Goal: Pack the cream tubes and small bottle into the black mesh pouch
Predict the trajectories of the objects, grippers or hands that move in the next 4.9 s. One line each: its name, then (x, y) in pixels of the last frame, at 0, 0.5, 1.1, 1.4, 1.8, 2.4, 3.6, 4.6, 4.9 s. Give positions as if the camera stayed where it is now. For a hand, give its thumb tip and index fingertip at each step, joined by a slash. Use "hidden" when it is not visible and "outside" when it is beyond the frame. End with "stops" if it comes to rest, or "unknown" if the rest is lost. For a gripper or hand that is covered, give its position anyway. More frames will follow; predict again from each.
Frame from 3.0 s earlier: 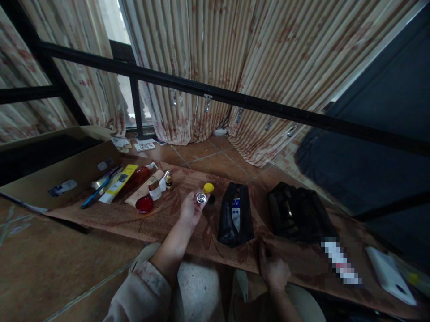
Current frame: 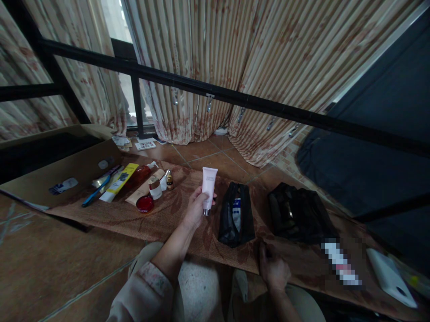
pale pink cream tube with silver cap: (208, 189) (214, 191) (216, 192) (216, 194) stops
left hand: (210, 196)/(211, 190) (215, 198)/(217, 193) (216, 196)/(219, 195) (216, 198)/(219, 196) (216, 200)/(218, 198) (215, 199)/(217, 196) (215, 199)/(216, 199) (218, 193)/(218, 196) (221, 201)/(219, 194)

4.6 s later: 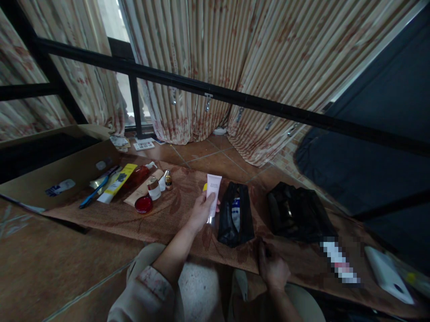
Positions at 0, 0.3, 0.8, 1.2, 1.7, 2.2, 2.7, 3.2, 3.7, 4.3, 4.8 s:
pale pink cream tube with silver cap: (212, 196) (214, 196) (215, 195) (211, 195) (210, 221) (205, 226) (216, 232) (247, 208) (242, 204) hidden hidden
left hand: (217, 194)/(217, 196) (220, 201)/(218, 194) (217, 212)/(220, 190) (212, 201)/(212, 187) (214, 227)/(208, 214) (212, 234)/(206, 223) (220, 236)/(214, 227) (257, 212)/(246, 202) (247, 209)/(241, 198) (243, 216)/(242, 210) unknown

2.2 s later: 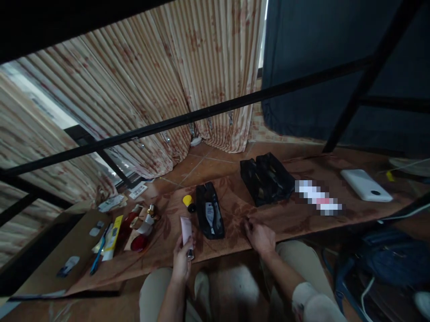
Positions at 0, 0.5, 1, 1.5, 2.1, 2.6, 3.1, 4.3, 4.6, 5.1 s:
pale pink cream tube with silver cap: (187, 236) (188, 238) (200, 205) (204, 202) hidden hidden (211, 212) hidden hidden hidden
left hand: (193, 240)/(190, 233) (188, 239)/(189, 233) (204, 205)/(201, 200) (207, 204)/(203, 198) (214, 211)/(214, 206) unknown

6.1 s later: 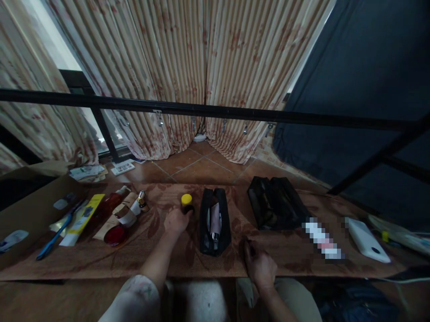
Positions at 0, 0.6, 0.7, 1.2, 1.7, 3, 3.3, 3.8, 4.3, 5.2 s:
small glass jar with black lid: (188, 210) (187, 210) (184, 209) (194, 210) (197, 212) (195, 208) (194, 208) (192, 208) (189, 210) (187, 214)
left hand: (189, 211)/(180, 211) (191, 214)/(183, 212) (189, 212)/(185, 212) (186, 216)/(201, 204) (191, 216)/(199, 202) (188, 206)/(194, 197) (188, 206)/(194, 197) (185, 206)/(193, 197) (182, 206)/(193, 197) (184, 207)/(194, 201)

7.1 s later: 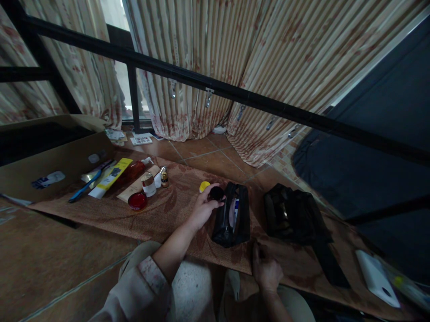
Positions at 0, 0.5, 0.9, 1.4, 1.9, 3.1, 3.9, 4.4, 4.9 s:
left hand: (223, 204)/(221, 185) (222, 195)/(224, 186) (215, 190)/(226, 188) (214, 189)/(223, 188) (215, 192)/(221, 188) (212, 187)/(221, 187) stops

